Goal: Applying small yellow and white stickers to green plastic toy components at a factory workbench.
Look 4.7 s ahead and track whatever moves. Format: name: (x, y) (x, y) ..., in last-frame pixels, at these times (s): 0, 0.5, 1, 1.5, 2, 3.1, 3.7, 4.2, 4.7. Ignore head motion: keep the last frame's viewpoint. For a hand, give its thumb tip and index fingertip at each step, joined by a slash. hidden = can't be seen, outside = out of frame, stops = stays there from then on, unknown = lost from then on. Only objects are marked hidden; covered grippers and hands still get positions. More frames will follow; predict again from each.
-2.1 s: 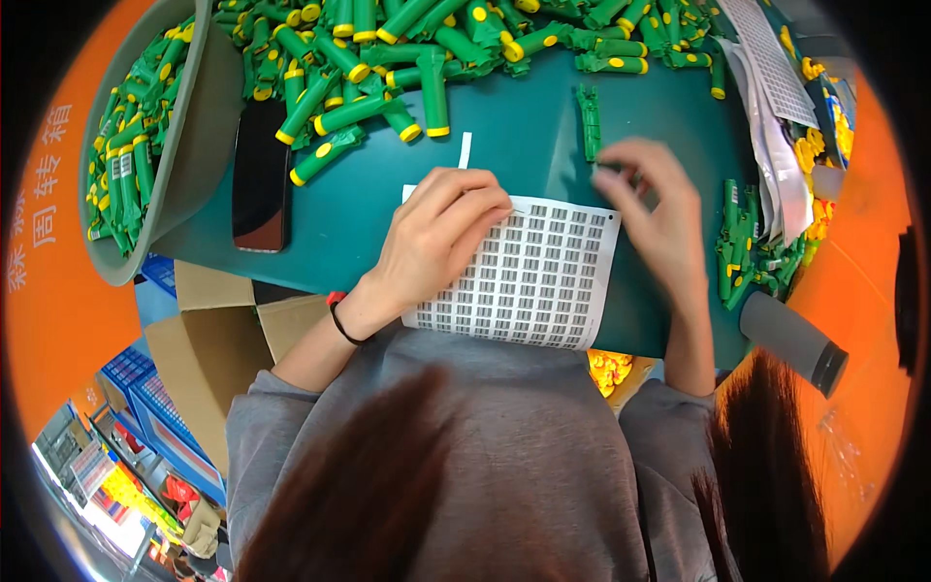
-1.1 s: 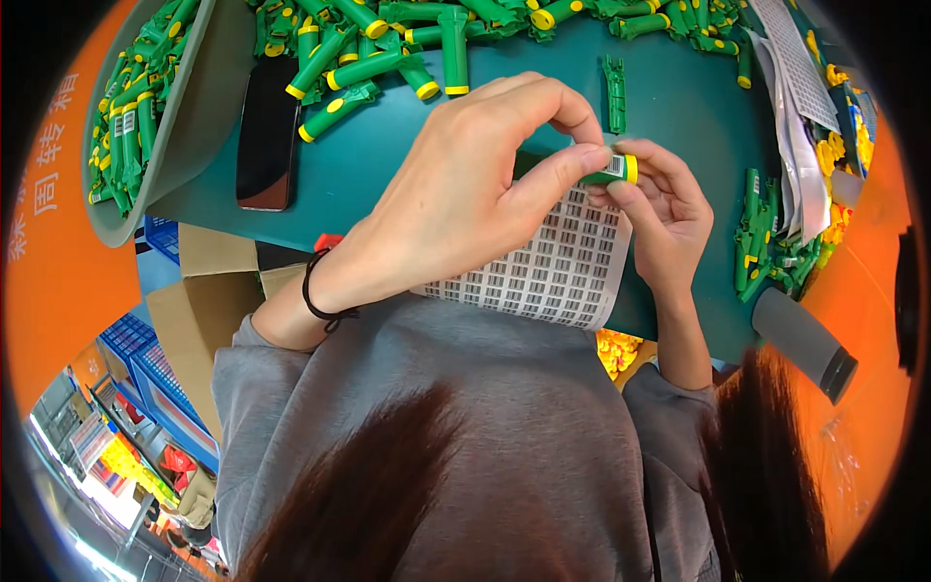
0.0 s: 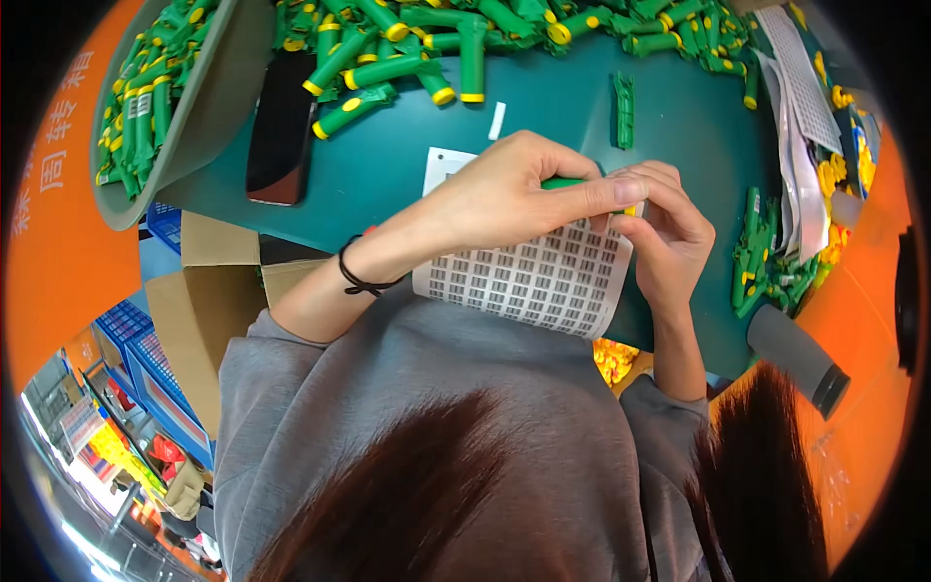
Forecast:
green toy tube with yellow cap: (585, 192) (348, 96) hidden hidden hidden hidden hidden hidden hidden
green toy tube with yellow cap: hidden hidden hidden (725, 72) (635, 145) (598, 195) (585, 191) hidden hidden
left hand: (618, 196)/(595, 220) (377, 73)/(378, 49) (535, 207)/(553, 193) (537, 186)/(539, 175) (534, 177)/(539, 153) (600, 198)/(598, 182) (626, 186)/(606, 208) (521, 165)/(535, 132) (574, 212)/(583, 191)
right hand: (601, 226)/(622, 172) (609, 226)/(628, 202) (612, 211)/(623, 198) (737, 87)/(738, 62) (656, 158)/(646, 122) (610, 230)/(636, 179) (608, 234)/(633, 180) (620, 227)/(635, 202) (638, 222)/(644, 202)

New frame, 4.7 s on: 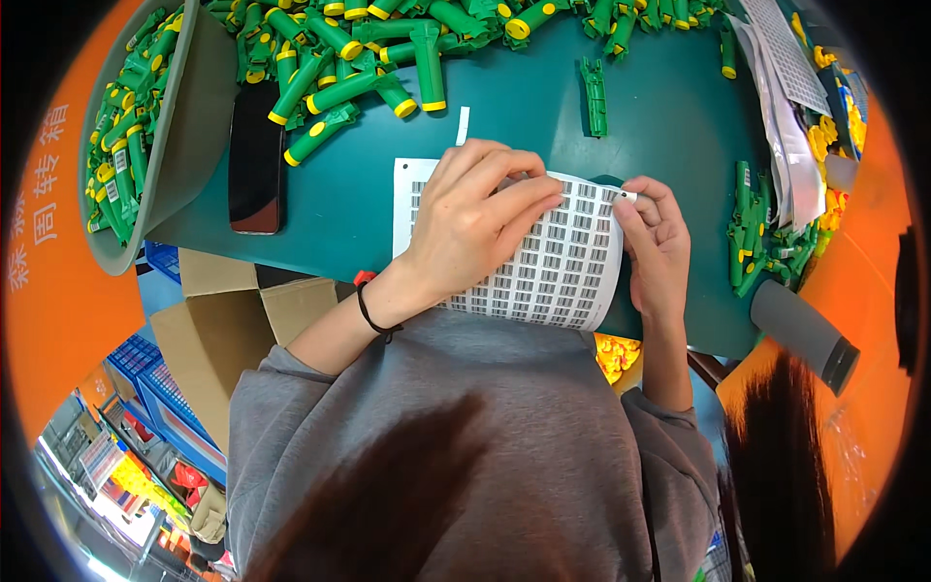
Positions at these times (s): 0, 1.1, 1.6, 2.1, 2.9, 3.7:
green toy tube with yellow cap: (727, 52) (727, 52) (727, 52) (727, 52) (598, 125) (560, 184)
left hand: (548, 206)/(553, 183) (543, 208)/(551, 186) (538, 208)/(550, 189) (540, 202)/(541, 186) (536, 173)/(531, 155) (560, 187)/(549, 173)
right hand: (619, 207)/(624, 185) (584, 212)/(601, 161) (590, 208)/(604, 161) (601, 197)/(614, 148) (619, 160)/(634, 115) (581, 212)/(602, 163)

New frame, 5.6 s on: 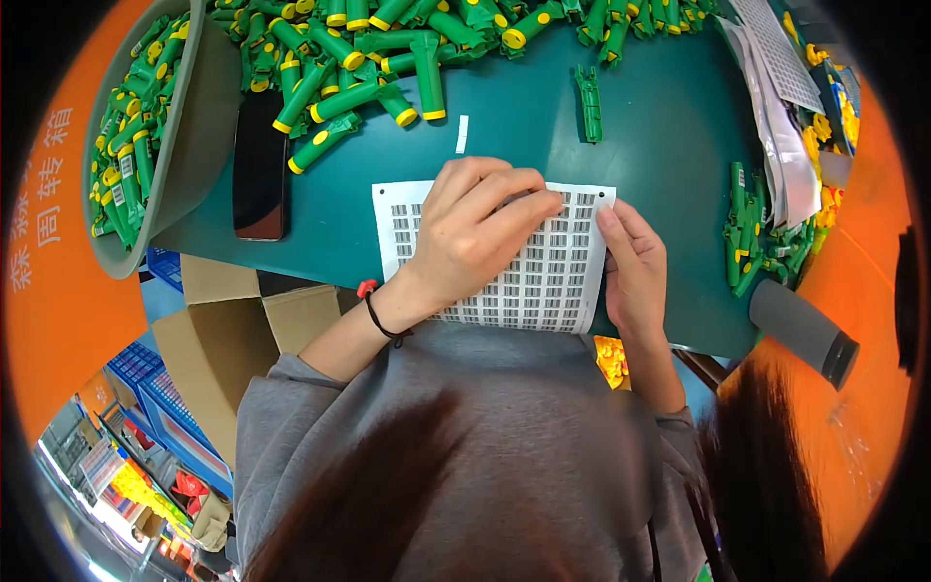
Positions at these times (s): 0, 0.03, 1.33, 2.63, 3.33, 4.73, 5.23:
green toy tube with yellow cap: hidden hidden hidden (587, 155) (580, 179) hidden hidden
left hand: (544, 211)/(553, 189) (544, 209)/(553, 187) (539, 208)/(538, 191) (539, 171)/(537, 157) (569, 175)/(564, 161) (199, 47)/(181, 37) (560, 218)/(570, 189)
right hand: (603, 210)/(582, 194) (604, 210)/(583, 193) (604, 180)/(583, 177) (615, 191)/(616, 147) (592, 209)/(614, 167) (577, 249)/(606, 186) (578, 232)/(573, 204)

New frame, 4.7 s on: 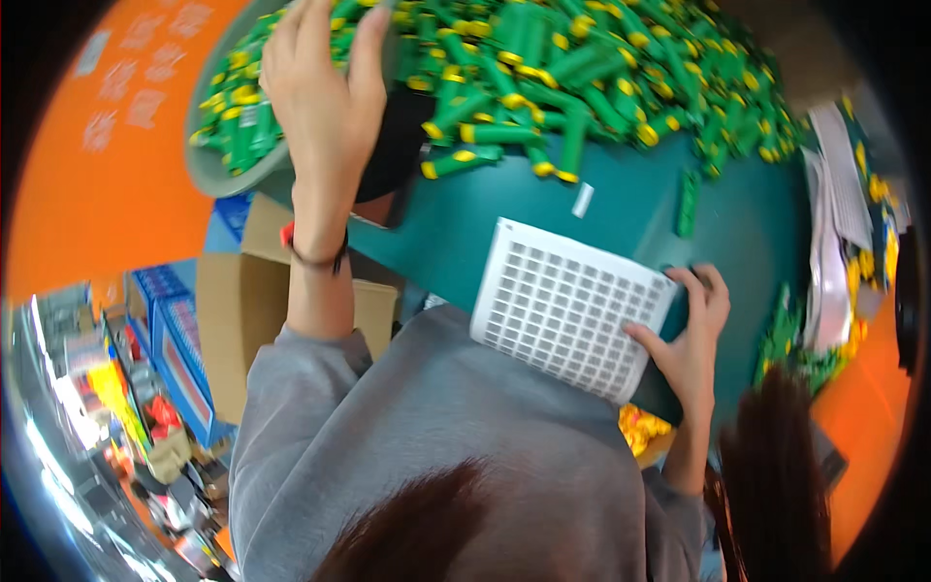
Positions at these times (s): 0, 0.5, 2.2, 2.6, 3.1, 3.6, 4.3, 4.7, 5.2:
white barcode sticker sheet: (567, 311) (582, 313) (585, 303) stops
green toy tube with barcode label: hidden hidden hidden hidden hidden (766, 178) (768, 193) (795, 237) (792, 309)
left hand: (406, 22)/(389, 2) (640, 295)/(656, 273) (622, 253)/(627, 233) (623, 258)/(627, 247) (624, 260)/(628, 246) (623, 258)/(627, 243) (611, 246)/(618, 235) (615, 244)/(619, 233) (609, 242)/(612, 232)
right hand: (638, 326)/(678, 278) (647, 311)/(648, 286) (769, 101)/(778, 104) (794, 156)/(794, 147) (790, 157)/(788, 156) (775, 171)/(779, 175) (769, 184)/(770, 176) (807, 264)/(813, 249) (788, 326)/(803, 311)

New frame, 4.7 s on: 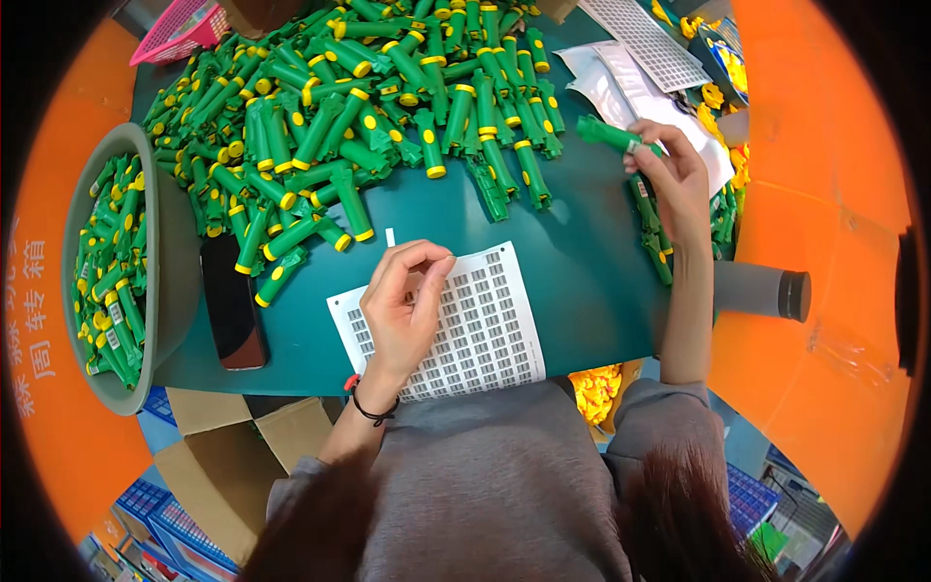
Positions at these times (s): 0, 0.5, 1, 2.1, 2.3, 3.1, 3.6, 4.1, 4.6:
green toy tube with barcode label: (614, 138) (655, 197) hidden hidden hidden hidden hidden hidden hidden
green toy tube with yellow cap: (532, 173) (532, 173) (532, 173) (537, 205) (538, 201) (501, 226) (493, 249) (493, 250) (315, 236)
left hand: (443, 266)/(440, 255) (436, 268)/(433, 259) (439, 262)/(436, 249) (423, 252)/(421, 231) (476, 277)/(471, 258) (482, 284)/(478, 274) (490, 248)/(485, 240) (487, 248)/(482, 237) (347, 204)/(355, 215)
right hand: (640, 154)/(639, 135) (661, 214)/(668, 190) (562, 188)/(576, 178) (553, 208)/(536, 184) (564, 198)/(543, 177) (525, 235)/(523, 197) (516, 263)/(514, 216) (513, 266)/(510, 219) (518, 271)/(522, 209)

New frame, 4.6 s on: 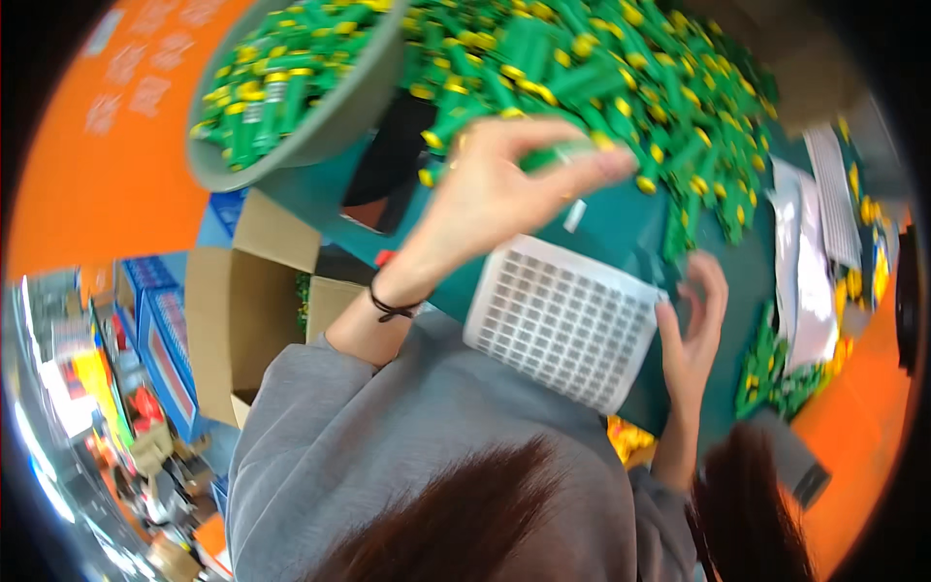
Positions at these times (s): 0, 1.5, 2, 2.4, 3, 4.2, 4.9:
white barcode sticker sheet: (561, 323) (583, 334) (581, 322) (581, 336) (579, 321) (569, 326) (566, 325)
left hand: (604, 151)/(589, 164) (529, 282)/(544, 249) (527, 266)/(545, 224) (534, 273)/(545, 262) (544, 236)/(547, 233) (547, 274)/(580, 251) (545, 279)/(578, 256)
right hand: (655, 306)/(691, 259) (675, 337)/(690, 313) (673, 344)/(685, 317) (689, 344)/(693, 336) (658, 300)/(676, 284) (598, 281)/(605, 252) (608, 281)/(610, 256)

